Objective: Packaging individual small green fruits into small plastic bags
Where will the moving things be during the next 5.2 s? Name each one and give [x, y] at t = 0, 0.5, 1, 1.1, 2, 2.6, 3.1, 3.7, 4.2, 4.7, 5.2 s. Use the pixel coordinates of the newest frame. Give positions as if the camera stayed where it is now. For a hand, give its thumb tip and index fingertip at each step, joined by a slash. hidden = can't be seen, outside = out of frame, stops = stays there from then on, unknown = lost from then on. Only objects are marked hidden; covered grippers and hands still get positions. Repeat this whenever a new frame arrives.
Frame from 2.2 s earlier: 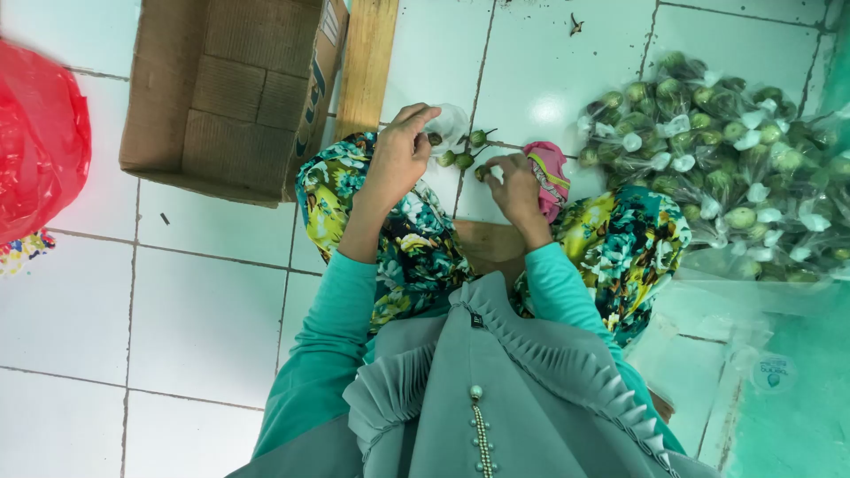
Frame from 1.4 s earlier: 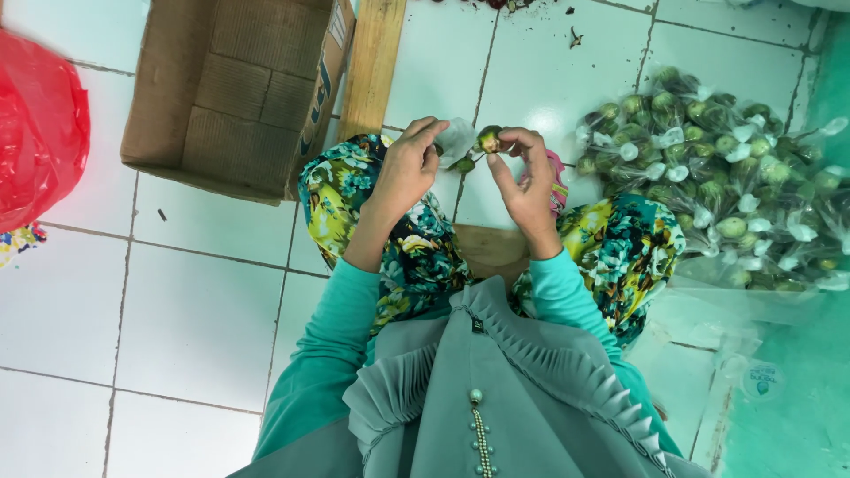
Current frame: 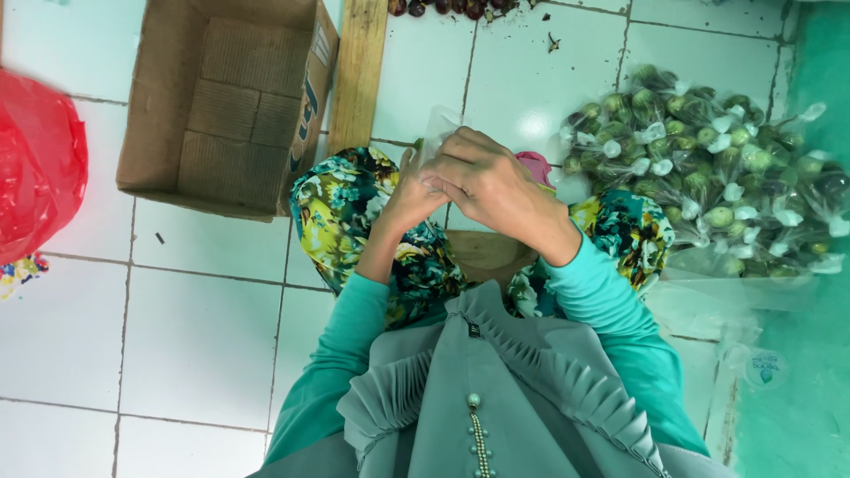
small clear plastic bag: [437, 143] [472, 197] [485, 217] [485, 221] [491, 249] [524, 205] [522, 208] [521, 202] [514, 201] [524, 204] [577, 188]
left hand: [464, 184]/[453, 154] [485, 218]/[499, 221] [492, 227]/[492, 242] [497, 229]/[492, 245] [496, 228]/[490, 246] [526, 194]/[537, 182] [523, 193]/[525, 189] [527, 198]/[525, 193] [510, 192]/[512, 191] [523, 199]/[529, 194] [574, 206]/[598, 173]
right hand: [428, 178]/[430, 179] [459, 211]/[463, 165] [506, 198]/[520, 148] [495, 196]/[502, 186] [520, 255]/[505, 248] [534, 199]/[531, 195] [529, 200]/[530, 189] [525, 196]/[532, 189] [527, 204]/[541, 173] [525, 200]/[531, 186] [594, 183]/[595, 175]

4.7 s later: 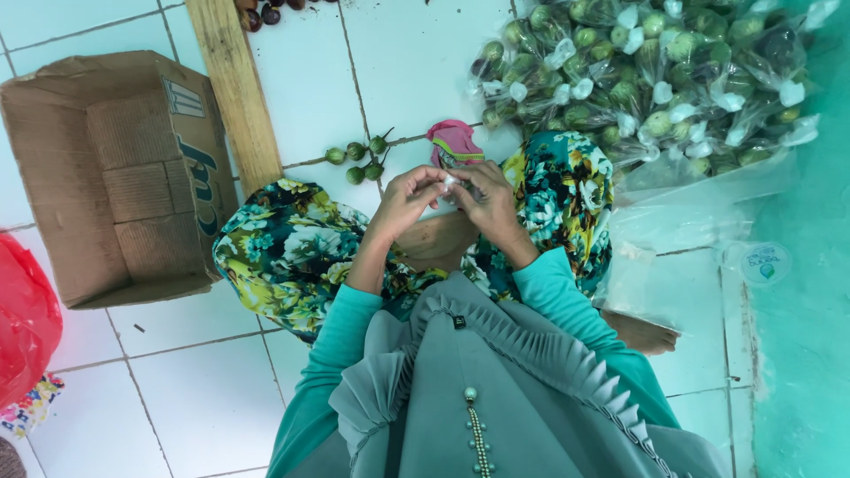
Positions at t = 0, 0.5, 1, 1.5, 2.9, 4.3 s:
small clear plastic bag: [448, 190] [492, 158] [560, 93] [568, 91] hidden hidden
small clear plastic bag: hidden hidden hidden hidden [403, 218] [373, 231]
small green fruit: [373, 171] [373, 171] [373, 171] [373, 171] [373, 171] [395, 152]
left hand: [443, 187]/[449, 178] [492, 179]/[504, 137] [540, 114]/[553, 79] [551, 128]/[561, 101] [387, 229]/[388, 223] [349, 264]/[331, 235]
right hand: [448, 185]/[448, 169] [512, 142]/[508, 134] [578, 85]/[598, 50] [654, 165]/[670, 144] [383, 204]/[374, 198] [391, 161]/[393, 140]

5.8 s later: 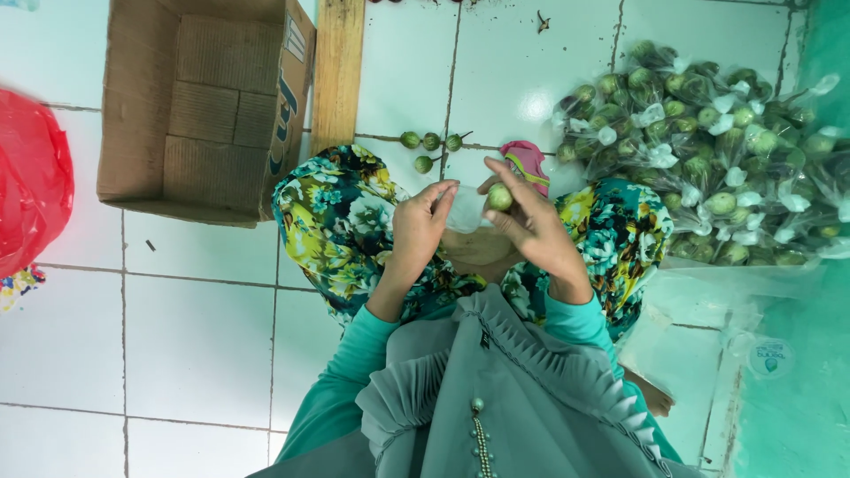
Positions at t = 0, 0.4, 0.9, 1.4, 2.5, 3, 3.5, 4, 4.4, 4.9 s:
small clear plastic bag: [464, 210] [458, 227] [445, 223] [445, 214] [432, 210] [440, 200] [433, 199] [438, 196] [431, 189] [480, 209]
small green fruit: [499, 197] [466, 220] hidden hidden hidden hidden hidden hidden hidden hidden
small green fruit: [453, 142] [453, 142] [454, 145] [475, 152] [427, 208] hidden hidden hidden hidden hidden
small green fruit: [430, 141] [430, 141] [430, 141] [430, 141] [429, 142] [460, 159] [430, 199] hidden hidden hidden
left hand: [452, 193]/[456, 184] [455, 204]/[458, 197] [431, 200]/[437, 193] [432, 196]/[438, 190] [415, 191]/[421, 186] [426, 181]/[432, 174] [419, 175]/[426, 167] [427, 179]/[435, 173] [454, 221]/[421, 179] [479, 226]/[484, 236]
right hand: [490, 215]/[484, 161] [466, 238]/[457, 187] [465, 150]/[457, 138] [471, 163]/[473, 144] [439, 149]/[425, 133] [470, 176]/[459, 143] [453, 200]/[433, 175] [452, 202]/[453, 199] [444, 207]/[447, 201] [477, 203]/[493, 192]

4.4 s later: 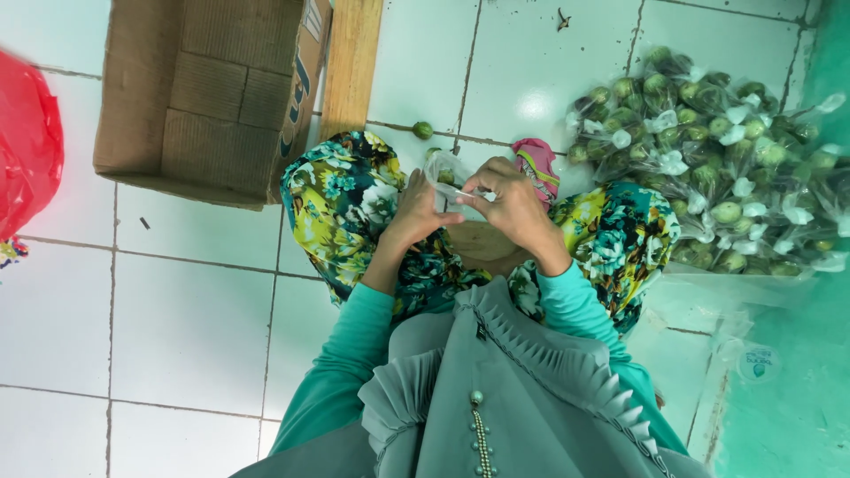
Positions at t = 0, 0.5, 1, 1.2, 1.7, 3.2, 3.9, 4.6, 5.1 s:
small clear plastic bag: [448, 178] [498, 201] [500, 223] [500, 228] [484, 249] [479, 236] [472, 218] [475, 208] [481, 202]
left hand: [468, 213]/[435, 167] [495, 219]/[498, 230] [503, 262]/[493, 274] [505, 259]/[500, 281] [505, 253]/[490, 273] [498, 237]/[507, 226] [485, 203]/[483, 196] [491, 190]/[487, 193] [494, 194]/[497, 188]
right hand: [462, 198]/[465, 192] [505, 194]/[522, 184] [543, 211]/[561, 201] [537, 239]/[539, 213] [523, 245]/[507, 224] [512, 219]/[505, 223] [487, 207]/[494, 194] [497, 201]/[503, 180] [503, 197]/[515, 169]

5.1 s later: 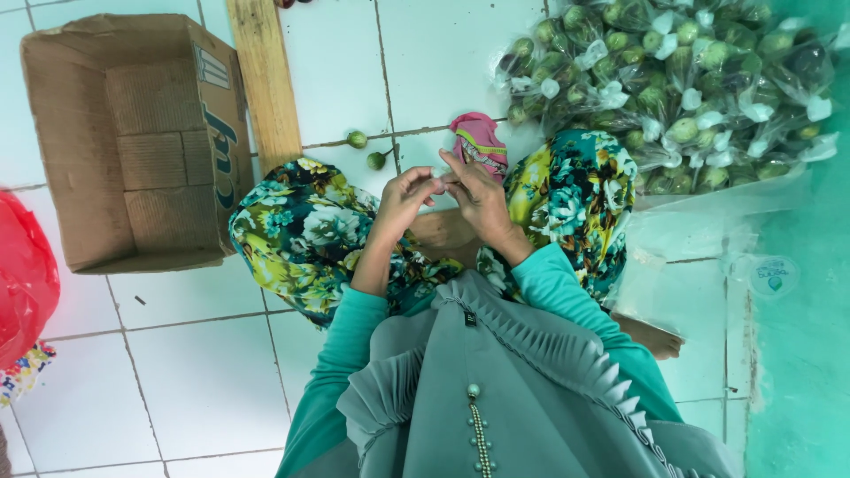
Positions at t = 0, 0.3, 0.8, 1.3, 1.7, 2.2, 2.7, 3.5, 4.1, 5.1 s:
small clear plastic bag: [441, 190] [451, 182] [463, 143] [485, 95] [487, 87] [487, 98] stops
bunch of empty clear plastic bags: [700, 216] [700, 216] [700, 216] [700, 216] [700, 216] [700, 216] [700, 216] [690, 253] [695, 165] [134, 180]
left hand: [437, 183]/[441, 175] [445, 178]/[451, 165] [463, 155]/[466, 121] [464, 131]/[473, 97] [466, 131]/[477, 101] [601, 143]/[619, 124] [652, 222]/[683, 189] [665, 221]/[651, 224] [635, 206]/[640, 177] [131, 220]/[125, 227]
right hand: [445, 184]/[442, 155] [450, 176]/[454, 162] [473, 129]/[465, 115] [501, 102]/[504, 86] [505, 103]/[520, 70] [650, 168]/[653, 151] [617, 286]/[664, 256] [662, 274]/[683, 267] [615, 197]/[649, 176] [169, 228]/[123, 204]

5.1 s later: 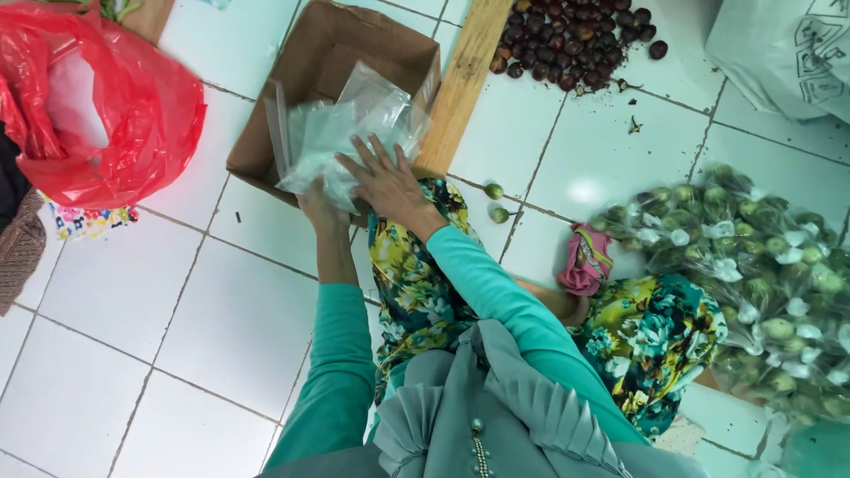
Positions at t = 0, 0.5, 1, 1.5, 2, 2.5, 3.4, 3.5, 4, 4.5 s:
pink cloth: [586, 259] [586, 259] [586, 259] [586, 259] [582, 249] [546, 220] [552, 212] [552, 211] [556, 210] [557, 216]
round brown fruit: [502, 53] [502, 53] [502, 53] [502, 53] [502, 53] [502, 53] [491, 57] [490, 60] [500, 128] [500, 216]
left hand: [322, 166]/[302, 166] [318, 158]/[272, 160] [355, 177]/[353, 161] [339, 143]/[340, 130] [349, 140]/[354, 118] [455, 128]/[462, 107] [486, 81]/[495, 52] [485, 80]/[491, 64] [504, 131]/[504, 117] [497, 215]/[502, 205]
right hand: [348, 188]/[335, 154] [367, 178]/[372, 166] [426, 201]/[423, 193] [506, 239]/[497, 232] [565, 250]/[571, 233] [519, 228]/[528, 200] [531, 203]/[536, 187] [534, 203]/[537, 185] [532, 202]/[542, 186] [548, 212]/[542, 202]

